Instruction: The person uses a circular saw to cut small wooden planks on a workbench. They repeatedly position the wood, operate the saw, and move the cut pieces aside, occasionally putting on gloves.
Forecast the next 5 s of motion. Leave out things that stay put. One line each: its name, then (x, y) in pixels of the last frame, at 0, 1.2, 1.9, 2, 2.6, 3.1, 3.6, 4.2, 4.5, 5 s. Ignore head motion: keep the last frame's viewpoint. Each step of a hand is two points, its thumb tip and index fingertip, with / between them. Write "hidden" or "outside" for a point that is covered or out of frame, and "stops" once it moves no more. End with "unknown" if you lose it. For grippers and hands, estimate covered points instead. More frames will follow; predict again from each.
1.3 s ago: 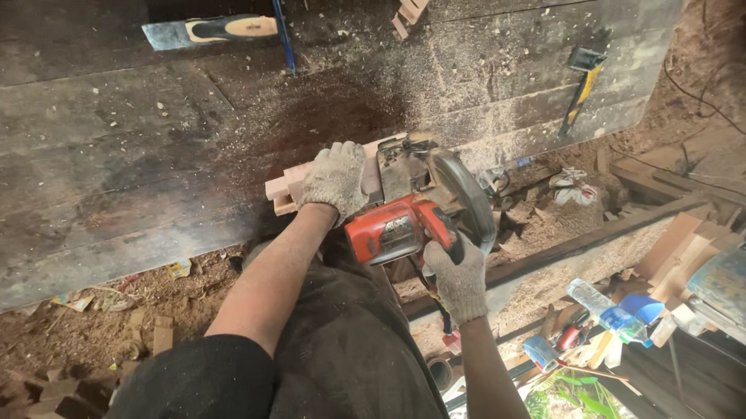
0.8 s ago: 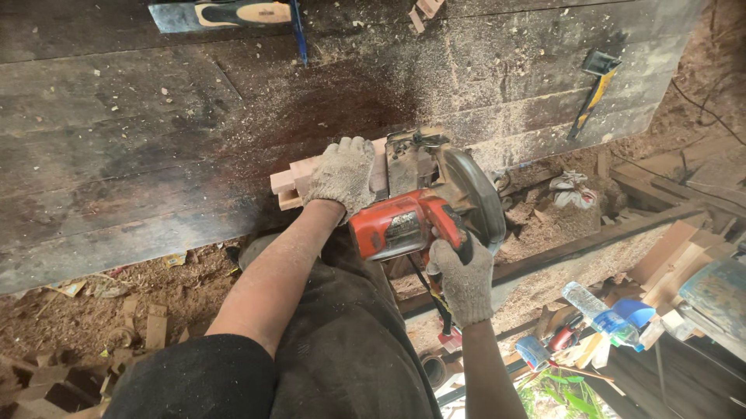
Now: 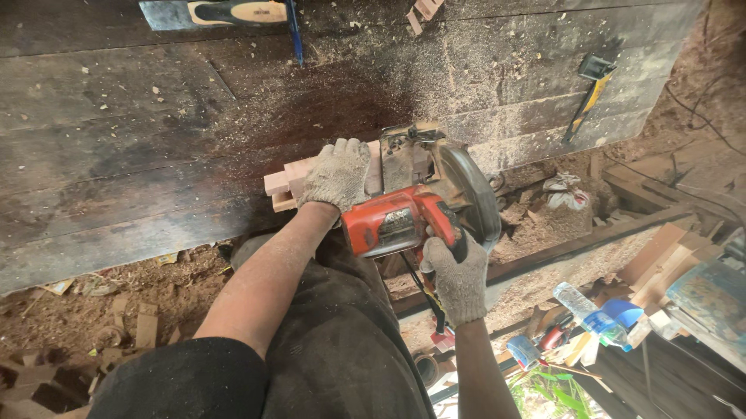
orange circular saw: (424, 203) (428, 189) (423, 145) (415, 139) (528, 161) (521, 135) stops
bundle of short notched wooden planks: (339, 171) (343, 170) (335, 168) (329, 179) (366, 185) (379, 193) (324, 187) (305, 171) (305, 163) (303, 160)
small bunch of wooden offcuts: (424, 12) (424, 12) (424, 12) (424, 12) (424, 12) (424, 12) (424, 12) (424, 12) outside outside
left hand: (362, 177)/(362, 156) (365, 169)/(365, 156) (366, 179)/(363, 156) (366, 181)/(365, 156) (377, 198)/(373, 167) (388, 216)/(380, 184) (335, 208)/(316, 167) (320, 193)/(301, 159) (318, 181)/(300, 150) (318, 182)/(301, 148)
right hand: (432, 241)/(431, 232) (432, 229)/(432, 218) (426, 180)/(425, 177) (419, 162)/(419, 155) (521, 188)/(536, 178) (504, 182)/(521, 161) (421, 136)/(424, 139) (385, 82)/(387, 75) outside outside

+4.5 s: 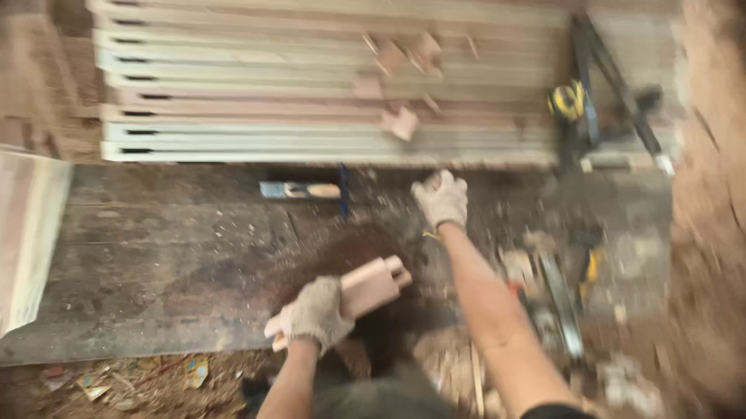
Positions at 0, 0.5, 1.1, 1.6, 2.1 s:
bundle of short notched wooden planks: (340, 301) (339, 299) (350, 269) (387, 282) outside
left hand: (347, 318)/(338, 291) (347, 318)/(340, 289) (364, 286)/(359, 258) (415, 307)/(426, 288) (454, 374)/(475, 390)
right hand: (421, 193)/(442, 181) (439, 148)/(432, 149) (386, 305)/(387, 300) (456, 395)/(443, 379) outside

